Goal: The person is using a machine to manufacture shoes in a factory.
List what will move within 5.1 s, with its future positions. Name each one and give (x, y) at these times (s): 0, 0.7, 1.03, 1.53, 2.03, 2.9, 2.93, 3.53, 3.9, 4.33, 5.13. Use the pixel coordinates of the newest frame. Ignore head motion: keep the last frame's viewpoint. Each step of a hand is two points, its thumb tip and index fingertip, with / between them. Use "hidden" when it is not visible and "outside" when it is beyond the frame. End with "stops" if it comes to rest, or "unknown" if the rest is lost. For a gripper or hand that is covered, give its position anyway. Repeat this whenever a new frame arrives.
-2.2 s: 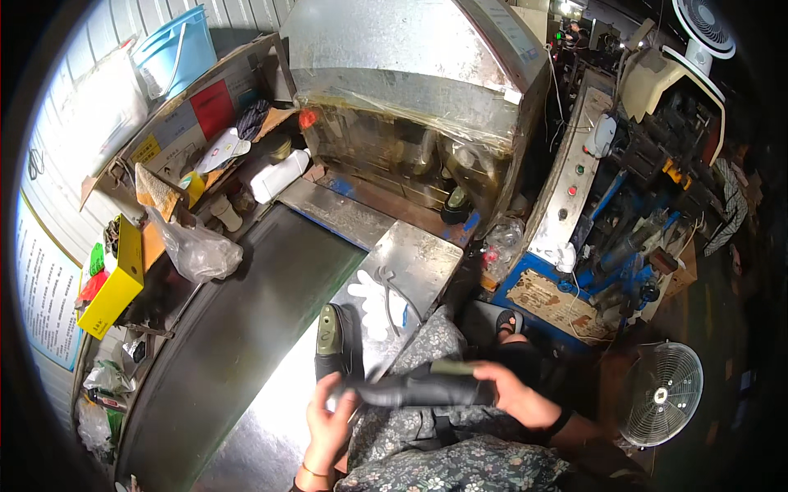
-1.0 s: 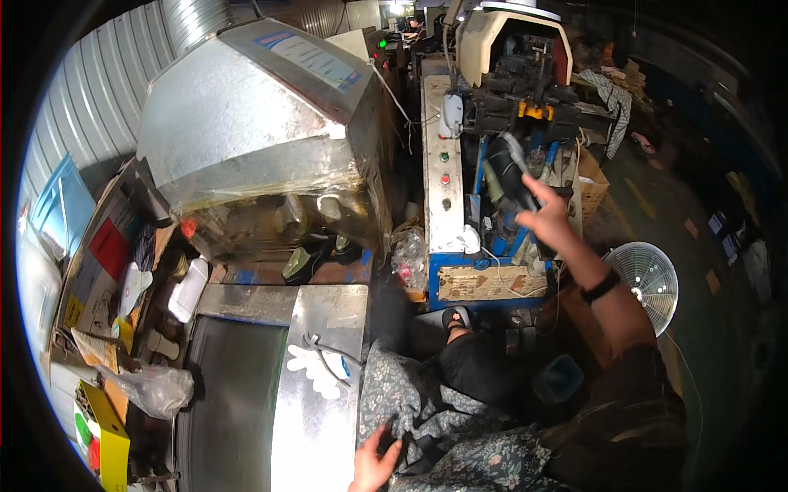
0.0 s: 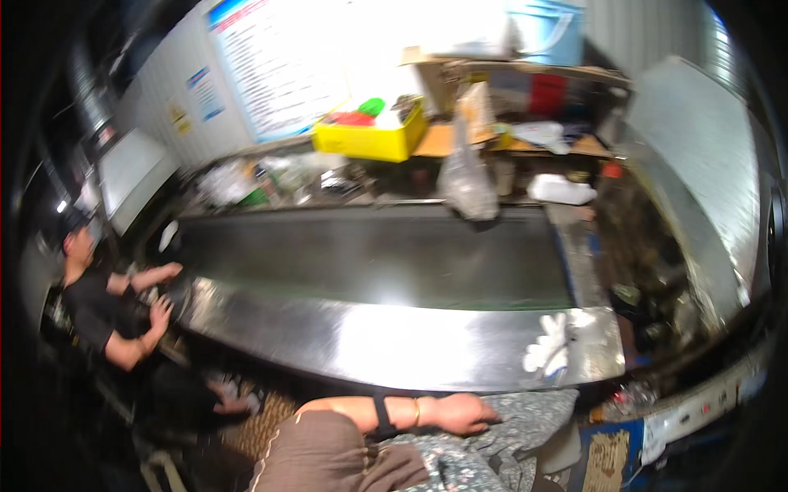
left hand: (482, 429)/(494, 420) (441, 384)/(448, 351) (502, 453)/(546, 443) (504, 466)/(537, 447) (490, 460)/(523, 451) (487, 476)/(513, 470) (485, 474)/(512, 466) (493, 477)/(510, 471) (493, 486)/(510, 489) (501, 480)/(508, 478) (484, 482)/(499, 485)
right hand: (640, 412)/(659, 391) (656, 366)/(657, 357) (584, 304)/(583, 303) (567, 325)/(564, 323) (558, 333)/(555, 320) (545, 332)/(539, 328) (545, 332)/(540, 328) (546, 334)/(538, 330) (543, 333)/(537, 329) (541, 332)/(535, 329) (538, 337)/(534, 334)

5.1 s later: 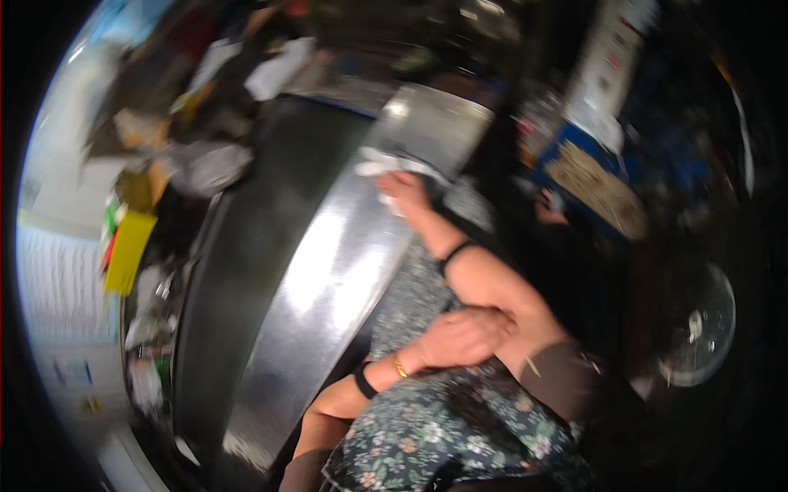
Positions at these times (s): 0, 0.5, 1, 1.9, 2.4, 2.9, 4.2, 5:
black shoe on a green last: (735, 138) (735, 138) (735, 138) (735, 138) (736, 123) (731, 103) (373, 74) hidden
black shoe with white insole: hidden hidden hidden hidden hidden (220, 357) (220, 357) (219, 336)
left hand: (490, 342)/(504, 331) (526, 329)/(544, 305) (518, 297)/(513, 254) (355, 306)/(357, 303) (420, 332)/(418, 300) (413, 336)/(409, 302) (338, 269)/(316, 253) (236, 327)/(224, 349)
right hand: (384, 178)/(379, 179) (405, 161)/(401, 161) (408, 153)/(405, 153) (575, 97)/(567, 92) (729, 162)/(745, 143) (714, 149)/(727, 124) (381, 77)/(388, 60) (486, 243)/(484, 235)

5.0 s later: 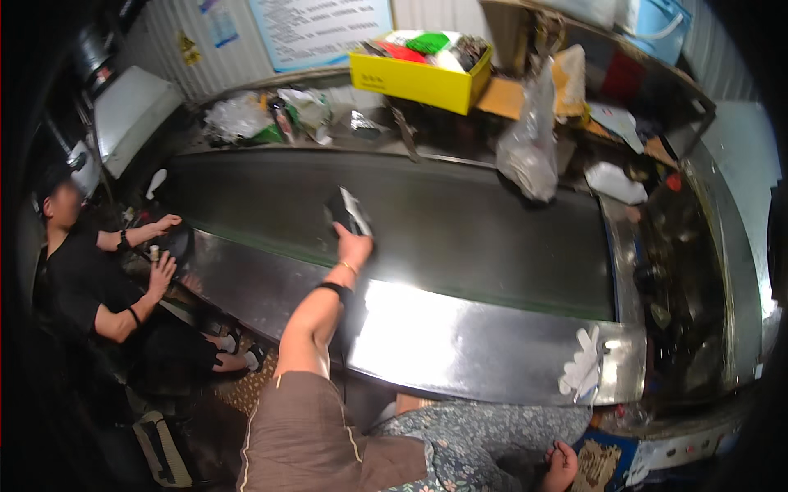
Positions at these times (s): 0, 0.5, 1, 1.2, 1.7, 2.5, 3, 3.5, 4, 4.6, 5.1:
black shoe with white insole: (350, 216) (602, 412) (550, 460) (541, 469) (541, 466) (540, 466) (534, 463) (529, 466) (529, 467) (522, 466) (524, 439)
left hand: (372, 239)/(336, 226) (545, 443)/(578, 395) (575, 447)/(600, 416) (578, 440)/(591, 423) (574, 434)/(579, 418) (558, 449)/(573, 416) (552, 443)/(569, 412) (551, 444)/(564, 425) (545, 447)/(560, 430) (545, 445)/(562, 425) (556, 411)/(545, 406)
right hand: (557, 452)/(558, 445) (655, 394)/(655, 384) (598, 439)/(599, 433) (590, 444)/(596, 431) (576, 440)/(585, 432) (566, 440)/(576, 420) (547, 457)/(562, 443) (530, 482)/(537, 466) (545, 481)/(532, 471) (530, 464)/(539, 454) (536, 438)/(555, 434)

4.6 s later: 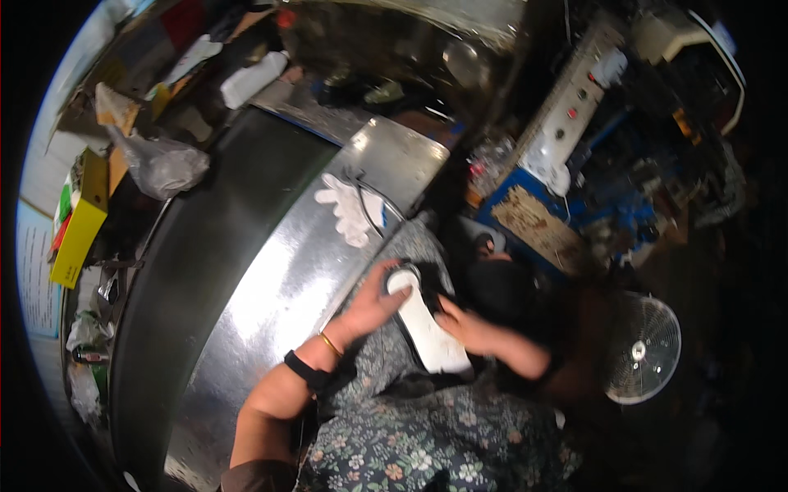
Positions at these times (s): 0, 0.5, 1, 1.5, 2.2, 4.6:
black shoe with white insole: (427, 322) (379, 314) (382, 307) (381, 322) (496, 285) hidden
left hand: (409, 292)/(400, 263) (374, 266)/(365, 274) (377, 299)/(365, 307) (359, 286)/(367, 293) (447, 304)/(433, 273) (215, 380)/(198, 381)
right hand: (432, 312)/(433, 294) (393, 300)/(414, 271) (400, 295)/(415, 270) (404, 283)/(409, 268) (477, 319)/(474, 274) unknown

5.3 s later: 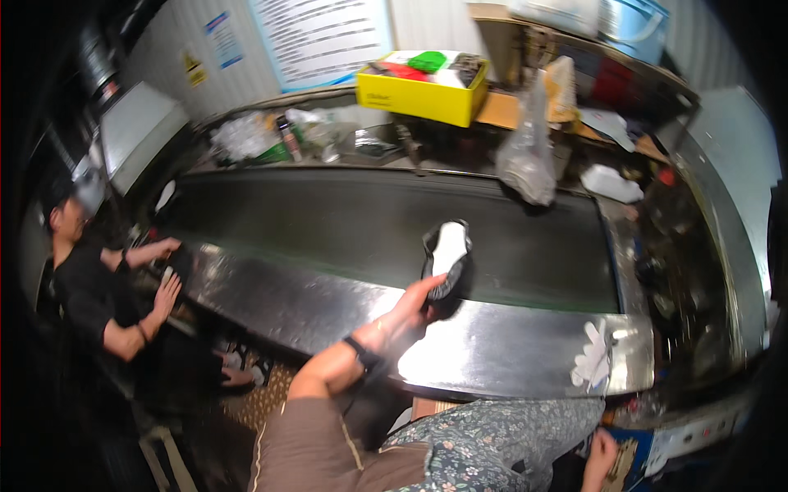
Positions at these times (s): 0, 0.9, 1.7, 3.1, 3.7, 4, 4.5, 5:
black shoe with white insole: (447, 264) (576, 450) (574, 453) (550, 435) (545, 439) (542, 441) (546, 435) (579, 411)
left hand: (445, 282)/(454, 290) (586, 411)/(587, 395) (587, 434)/(604, 410) (576, 401)/(560, 402) (544, 444)/(546, 417) (531, 441)/(538, 424) (548, 424)/(543, 416) (549, 445)/(561, 416)
right hand: (594, 438)/(596, 433) (592, 423)/(601, 412) (562, 472)/(563, 465) (571, 431)/(572, 431) (564, 436)/(570, 431) (558, 441)/(569, 436) (567, 435)/(575, 432) (603, 434)/(593, 422)

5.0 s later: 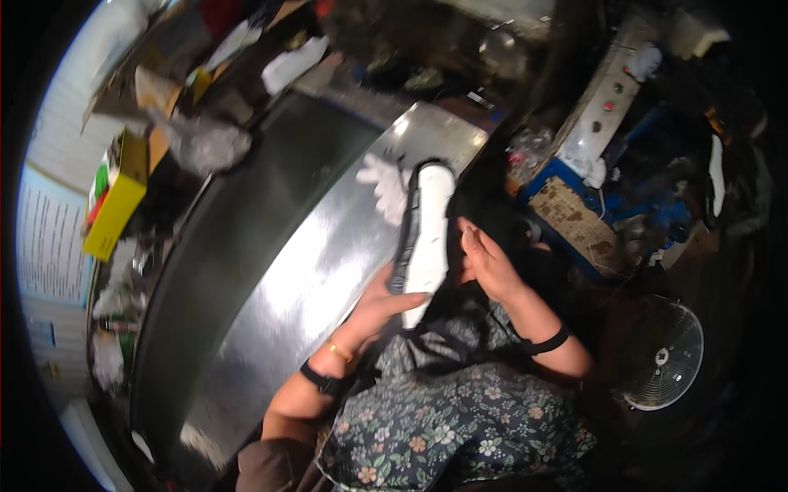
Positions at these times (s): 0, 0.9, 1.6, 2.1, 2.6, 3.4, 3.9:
black shoe with white insole: (712, 177) (660, 171) (451, 302) (388, 67) stops
black shoe with white insole: (426, 240) (340, 231) (340, 231) (330, 252) (632, 149) (713, 170) (715, 142)
left hand: (419, 303)/(413, 263) (441, 270)/(443, 253) (367, 264)/(344, 238) (329, 233)/(318, 219) (400, 295)/(402, 273) (413, 294)/(414, 282) (414, 302)/(418, 286)
right hand: (466, 233)/(453, 232) (633, 228)/(671, 204) (513, 284)/(497, 273) (393, 220)/(394, 187) (632, 208)/(656, 167) (694, 187)/(713, 170) (704, 162)/(716, 148)

